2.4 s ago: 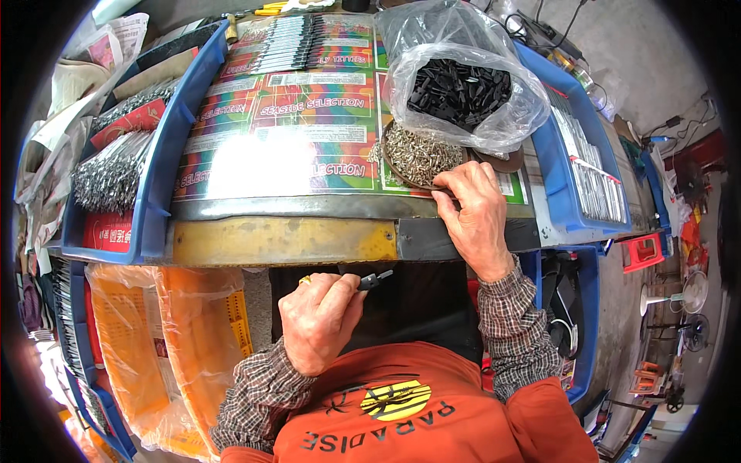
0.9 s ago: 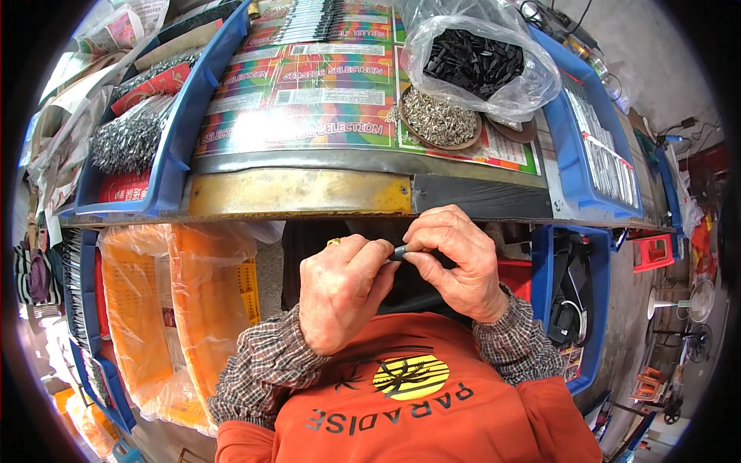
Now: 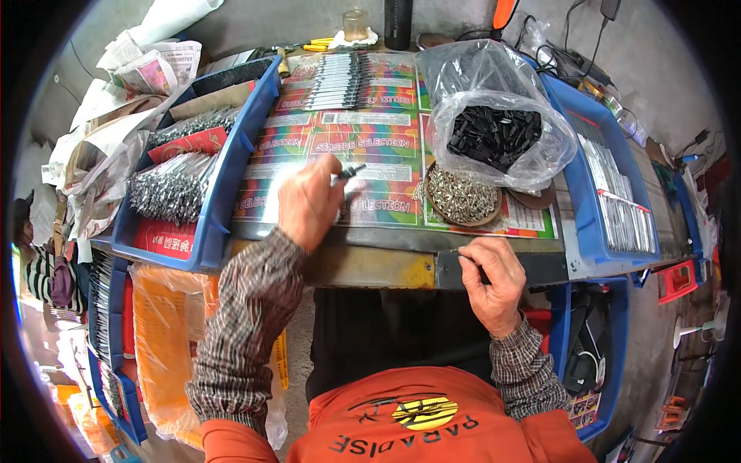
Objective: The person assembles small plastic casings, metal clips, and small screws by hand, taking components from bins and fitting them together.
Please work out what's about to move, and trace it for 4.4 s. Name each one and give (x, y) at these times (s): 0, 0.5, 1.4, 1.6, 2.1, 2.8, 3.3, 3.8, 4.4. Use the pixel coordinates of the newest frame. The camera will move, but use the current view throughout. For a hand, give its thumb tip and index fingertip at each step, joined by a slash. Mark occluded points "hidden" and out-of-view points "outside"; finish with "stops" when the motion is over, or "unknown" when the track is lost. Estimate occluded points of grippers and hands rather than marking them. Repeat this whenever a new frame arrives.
metal compass with black cap: (345, 174) (338, 115) (332, 112) stops
silver metal compass leg: hidden hidden hidden hidden hidden hidden (196, 148) (287, 244) (408, 311)
left hand: (342, 180)/(335, 170) (330, 123)/(332, 113) (332, 153)/(337, 147) (255, 166)/(258, 161) (211, 152)/(209, 154) (188, 151)/(186, 145) (187, 162)/(187, 146) (284, 226)/(284, 223) (408, 319)/(409, 305)
right hand: (463, 259)/(465, 249) (457, 267)/(461, 256) (462, 262)/(464, 254) (462, 259)/(463, 252) (466, 255)/(467, 250) (587, 238)/(590, 235) (606, 217)/(611, 220) (615, 224)/(617, 224) (485, 298)/(482, 298)

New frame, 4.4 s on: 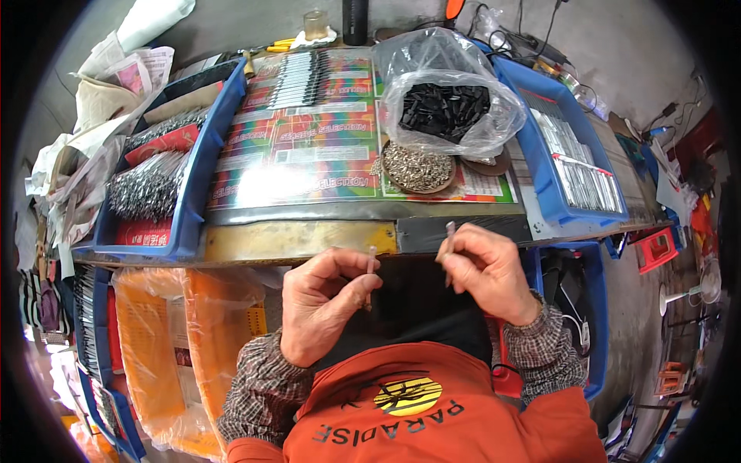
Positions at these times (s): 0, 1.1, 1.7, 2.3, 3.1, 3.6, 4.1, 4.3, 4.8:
silver metal compass leg: (370, 273) (381, 285) (380, 284) (378, 286) (391, 271) (380, 263) (364, 259) (363, 260) (375, 278)
silver metal compass leg: (449, 250) (389, 286) (386, 283) (383, 284) (394, 272) (382, 265) (367, 262) (365, 261) (378, 281)
left hand: (372, 280)/(371, 268) (379, 287)/(383, 279) (378, 284)/(385, 275) (377, 275)/(382, 273) (396, 283)/(389, 268) (376, 270)/(373, 261) (363, 267)/(361, 258) (361, 267)/(359, 258) (371, 284)/(370, 273)
right hand: (444, 256)/(442, 258) (386, 298)/(376, 258) (384, 295)/(372, 257) (380, 294)/(370, 253) (400, 262)/(395, 255) (429, 178)/(426, 171) (422, 125)/(414, 119) (422, 126)/(419, 112) (419, 254)/(413, 236)

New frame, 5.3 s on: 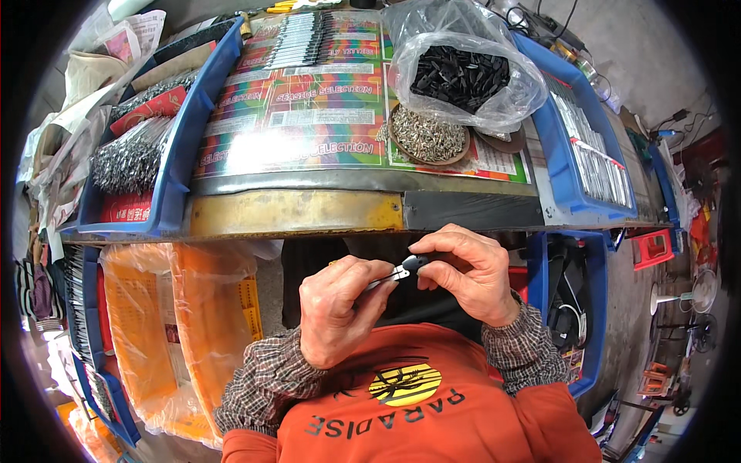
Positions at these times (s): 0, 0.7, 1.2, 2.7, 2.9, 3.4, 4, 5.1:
silver metal compass leg: (390, 277) (388, 285) (386, 292) hidden hidden hidden hidden hidden
silver metal compass leg: (393, 279) (390, 286) (387, 293) hidden hidden hidden hidden hidden
black plastic casing: (413, 264) (402, 275) (402, 284) (401, 305) (402, 299) (387, 265) (374, 257) (393, 271)
left hand: (383, 283)/(387, 270) (386, 288)/(389, 277) (387, 298)/(388, 284) (389, 314)/(388, 303) (389, 308)/(389, 297) (372, 276)/(374, 264) (362, 268)/(361, 257) (379, 282)/(377, 269)
right hand: (422, 267)/(414, 246) (411, 275)/(400, 261) (404, 289)/(399, 274) (404, 308)/(399, 299) (405, 304)/(400, 292) (448, 197)/(452, 185) (444, 173)/(447, 160) (410, 257)/(416, 247)

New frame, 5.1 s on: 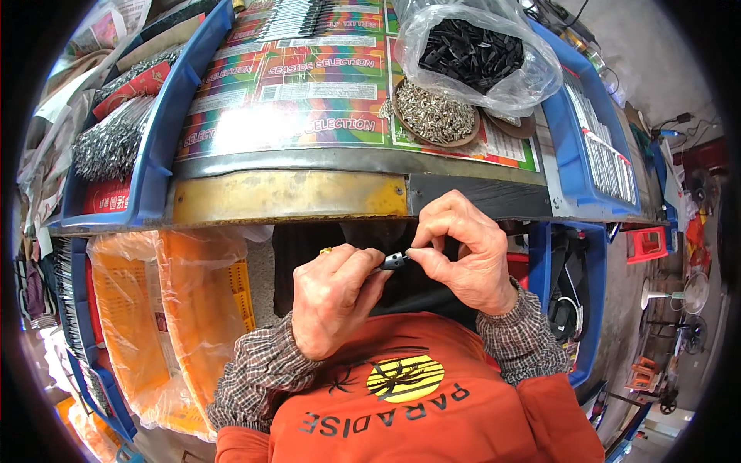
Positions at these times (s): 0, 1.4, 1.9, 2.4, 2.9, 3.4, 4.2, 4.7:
black plastic casing: (394, 262) (392, 270) (410, 252) (381, 243) (381, 246) (381, 251) (392, 260) (390, 260)
left hand: (378, 273)/(377, 259) (375, 282)/(382, 266) (385, 266)/(393, 248) (365, 259)/(366, 244) (366, 263)/(367, 248) (366, 265)/(367, 251) (379, 275)/(378, 261) (375, 272)/(377, 256)
right hand: (414, 248)/(421, 237) (403, 272)/(404, 262) (420, 232)/(424, 219) (444, 159)/(447, 144) (446, 153)/(450, 144) (452, 155)/(456, 146) (403, 260)/(410, 248) (404, 267)/(401, 254)

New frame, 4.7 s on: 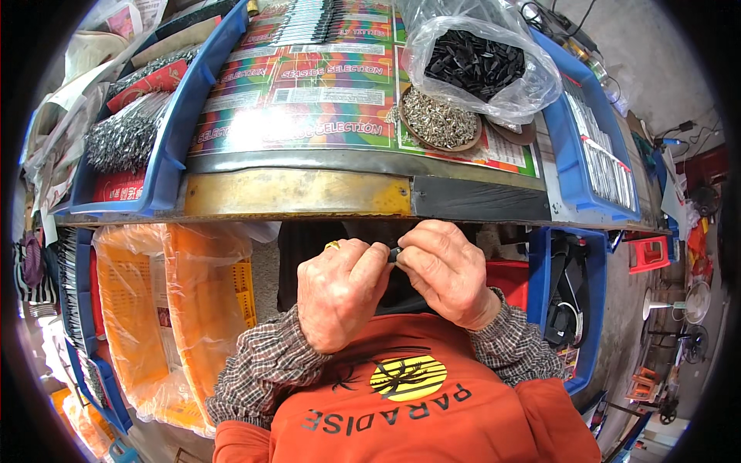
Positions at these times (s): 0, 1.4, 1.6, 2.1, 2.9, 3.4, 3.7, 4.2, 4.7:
black plastic casing: (394, 253) (315, 46) stops
silver metal compass leg: hidden hidden hidden hidden hidden hidden hidden (205, 94) (304, 163)
left hand: (379, 268)/(381, 251) (297, 59)/(300, 50) (299, 56)/(304, 48) (304, 56)/(309, 48) (182, 94)/(175, 97) (182, 90)/(178, 80) (155, 89)/(150, 87) (198, 107)/(202, 109) (300, 169)/(305, 164)
right hand: (407, 263)/(404, 249) (432, 199)/(438, 190) (431, 199)/(438, 192) (436, 198)/(440, 189) (438, 187)/(441, 183) (469, 187)/(477, 181) (579, 169)/(583, 167) (580, 167)/(586, 171) (590, 172)/(591, 174)

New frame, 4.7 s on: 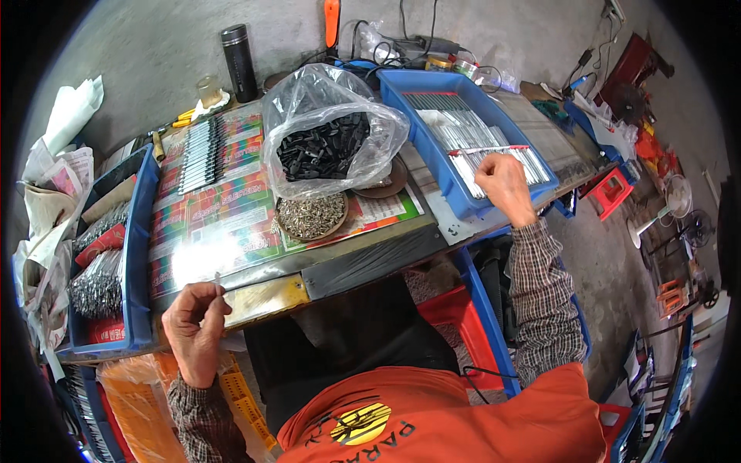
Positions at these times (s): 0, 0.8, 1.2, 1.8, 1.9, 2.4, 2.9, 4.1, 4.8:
silver metal compass leg: (219, 292) (291, 331) (299, 341) (305, 333) (305, 332) (305, 331) (304, 330) (305, 315) (298, 316)
silver metal compass leg: hidden (329, 307) (311, 337) (310, 331) (310, 331) (310, 330) (307, 328) (308, 317) (301, 319)
left hand: (218, 297)/(220, 292) (293, 328)/(293, 319) (294, 332)/(298, 324) (303, 333)/(302, 324) (303, 334)/(303, 325) (302, 332)/(304, 323) (300, 329)/(303, 320) (306, 323)/(301, 314) (295, 325)/(291, 316)
right hand: (477, 176)/(481, 176) (329, 327)/(330, 319) (307, 343)/(290, 309) (310, 341)/(292, 308) (310, 341)/(292, 308) (310, 341)/(293, 308) (309, 341)/(288, 305) (337, 203)/(337, 196) (337, 167)/(336, 155)

